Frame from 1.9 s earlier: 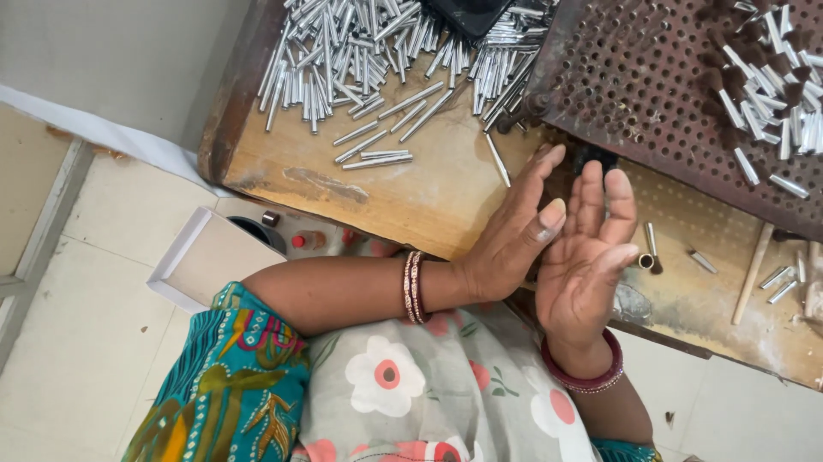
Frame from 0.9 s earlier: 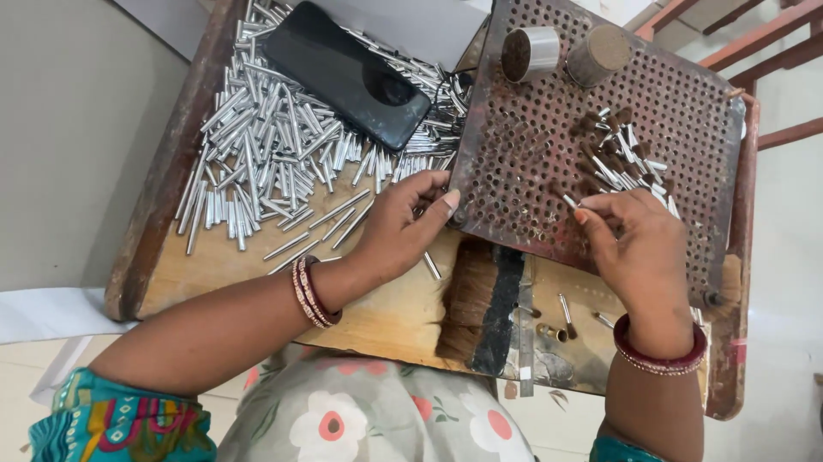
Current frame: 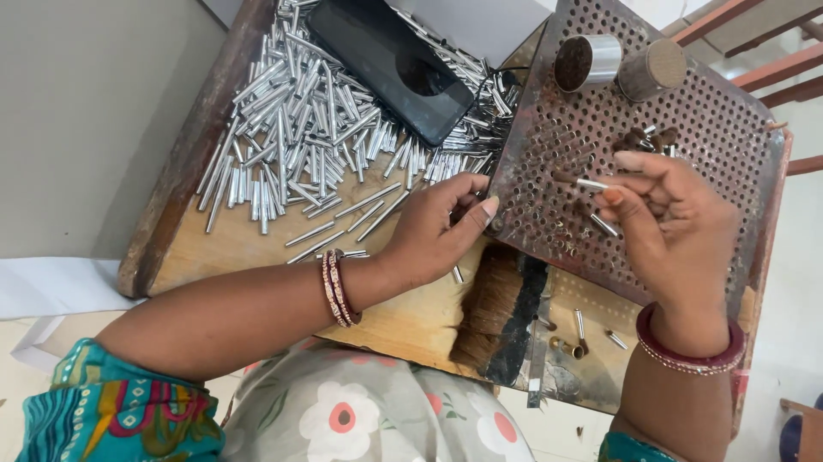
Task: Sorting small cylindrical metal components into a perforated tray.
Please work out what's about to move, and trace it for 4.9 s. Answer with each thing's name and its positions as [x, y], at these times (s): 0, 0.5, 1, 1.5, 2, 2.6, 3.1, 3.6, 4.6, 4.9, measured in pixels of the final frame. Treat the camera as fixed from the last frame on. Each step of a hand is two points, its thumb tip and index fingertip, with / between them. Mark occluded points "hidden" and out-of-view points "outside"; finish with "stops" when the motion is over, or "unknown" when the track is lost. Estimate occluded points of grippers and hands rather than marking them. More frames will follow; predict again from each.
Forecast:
silver ferrule with brown bristles: [589, 185] [569, 169] hidden hidden hidden hidden hidden hidden hidden hidden
silver ferrule with brown bristles: hidden hidden hidden [609, 186] [576, 176] hidden hidden hidden hidden hidden
silver ferrule with brown bristles: hidden hidden hidden hidden hidden hidden hidden [606, 198] [557, 188] hidden
right hand: [609, 189]/[613, 159] [588, 163]/[604, 165] [574, 158]/[601, 164] [624, 195]/[635, 197] [596, 169]/[613, 182] [688, 198]/[691, 199] [661, 261]/[680, 233] [615, 227]/[625, 212] [574, 178]/[594, 185] [566, 165]/[579, 165]

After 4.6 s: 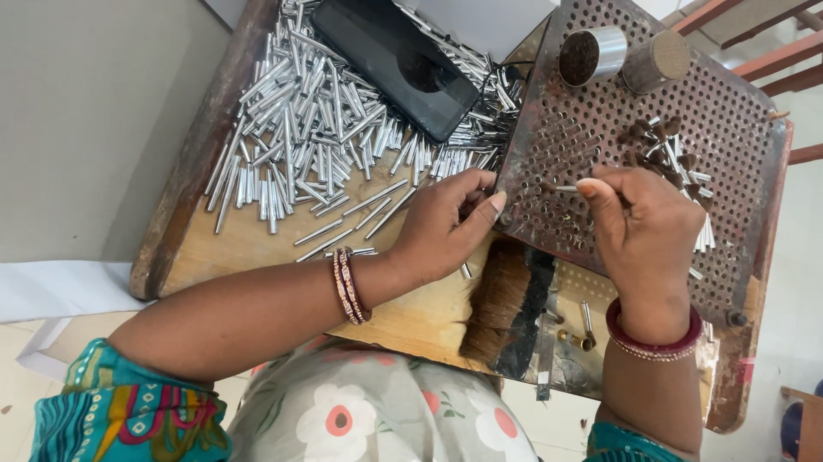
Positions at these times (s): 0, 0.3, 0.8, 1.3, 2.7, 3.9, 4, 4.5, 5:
silver ferrule with brown bristles: hidden hidden [606, 186] [582, 173] hidden hidden hidden hidden hidden
silver ferrule with brown bristles: hidden hidden hidden hidden [645, 179] [550, 194] [547, 189] hidden hidden
silver ferrule with brown bristles: hidden hidden hidden hidden hidden hidden hidden [583, 191] [561, 200]
right hand: [580, 178]/[600, 186] [572, 165]/[585, 165] [611, 205]/[623, 200] [611, 166]/[616, 173] [652, 190]/[658, 178] [568, 188]/[588, 191] [564, 182]/[590, 187] [598, 181]/[616, 187] [577, 193]/[596, 195]

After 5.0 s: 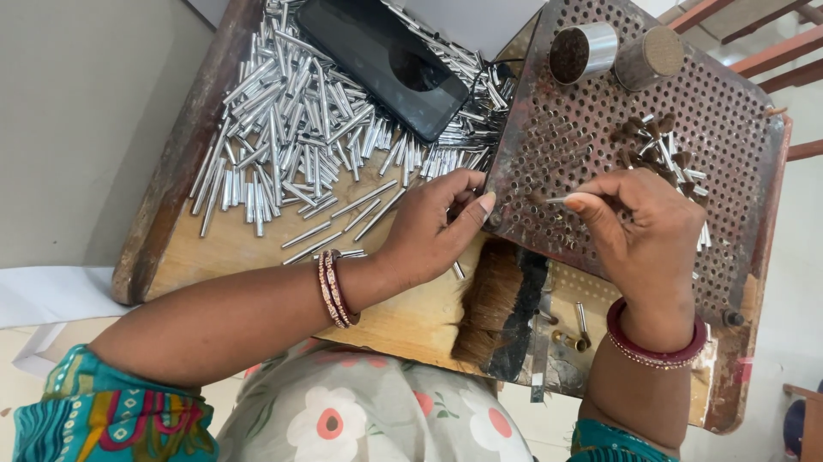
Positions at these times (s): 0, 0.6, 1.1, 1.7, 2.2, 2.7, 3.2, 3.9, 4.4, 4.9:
silver ferrule with brown bristles: hidden hidden hidden [604, 185] [589, 169] hidden hidden hidden hidden hidden
silver ferrule with brown bristles: hidden hidden hidden hidden hidden hidden [602, 196] [579, 189] stops
right hand: [569, 193]/[588, 194] [528, 167]/[569, 185] [673, 214]/[690, 194] [614, 199]/[625, 187] [610, 167]/[620, 168] [564, 151]/[600, 159] [617, 207]/[626, 195] [621, 173]/[629, 171] [584, 143]/[610, 156] [595, 198]/[606, 191]

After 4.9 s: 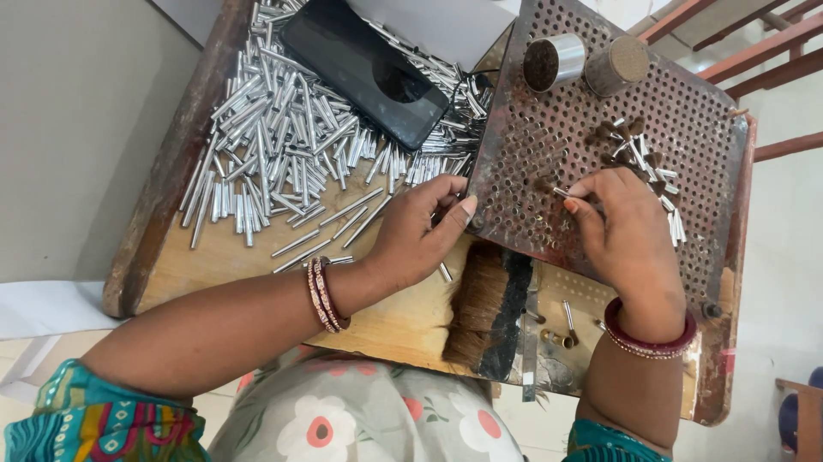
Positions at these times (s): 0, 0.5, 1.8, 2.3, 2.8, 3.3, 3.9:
silver ferrule with brown bristles: hidden hidden [568, 195] [540, 193] hidden hidden hidden
silver ferrule with brown bristles: hidden hidden hidden hidden [619, 216] [572, 220] [562, 187]
right hand: [574, 201]/[585, 194] [568, 176]/[576, 177] [591, 195]/[599, 190] [550, 182]/[576, 191] [647, 224]/[651, 205] [582, 232]/[587, 216] [583, 183]/[591, 174]

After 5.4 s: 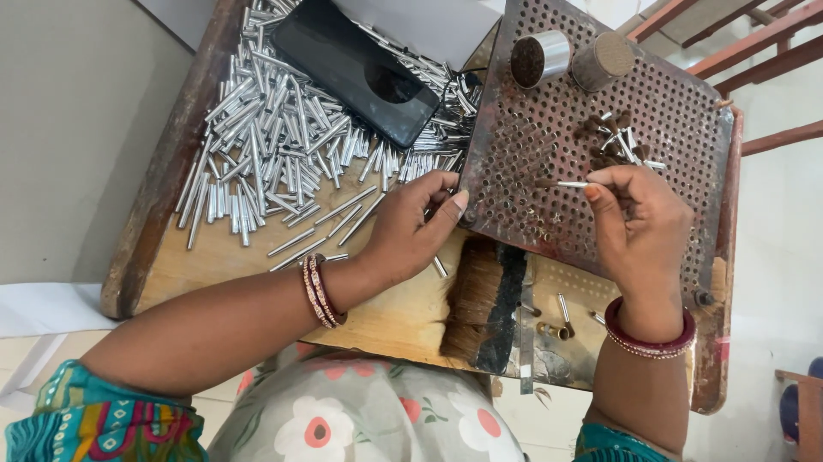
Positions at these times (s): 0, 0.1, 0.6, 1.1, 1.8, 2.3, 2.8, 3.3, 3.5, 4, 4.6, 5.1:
silver ferrule with brown bristles: hidden hidden hidden hidden [584, 214] [578, 217] [558, 192] [533, 198] hidden hidden hidden hidden
right hand: [590, 179]/[599, 182] [584, 179]/[595, 183] [543, 163]/[579, 174] [665, 196]/[674, 185] [587, 224]/[599, 218] [582, 229]/[595, 225] [580, 188]/[583, 179] [540, 192]/[558, 189] [507, 189]/[541, 184] [540, 207]/[515, 179] [577, 192]/[585, 183] [538, 173]/[566, 177]

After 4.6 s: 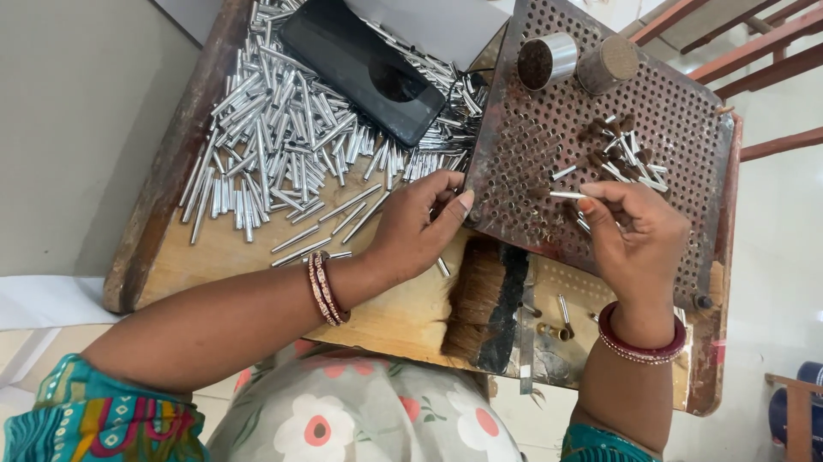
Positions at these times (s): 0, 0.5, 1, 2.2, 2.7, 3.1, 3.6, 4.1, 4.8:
silver ferrule with brown bristles: hidden hidden hidden [557, 206] [542, 196] hidden hidden hidden hidden
silver ferrule with brown bristles: hidden hidden hidden hidden hidden [590, 218] [593, 211] [556, 199] hidden
right hand: [583, 195]/[591, 186] [546, 175]/[572, 180] [564, 175]/[560, 130] [580, 208]/[584, 197] [551, 189]/[574, 197] [607, 209]/[614, 210] [615, 202]/[626, 206] [573, 192]/[586, 196] [593, 218]/[599, 211]

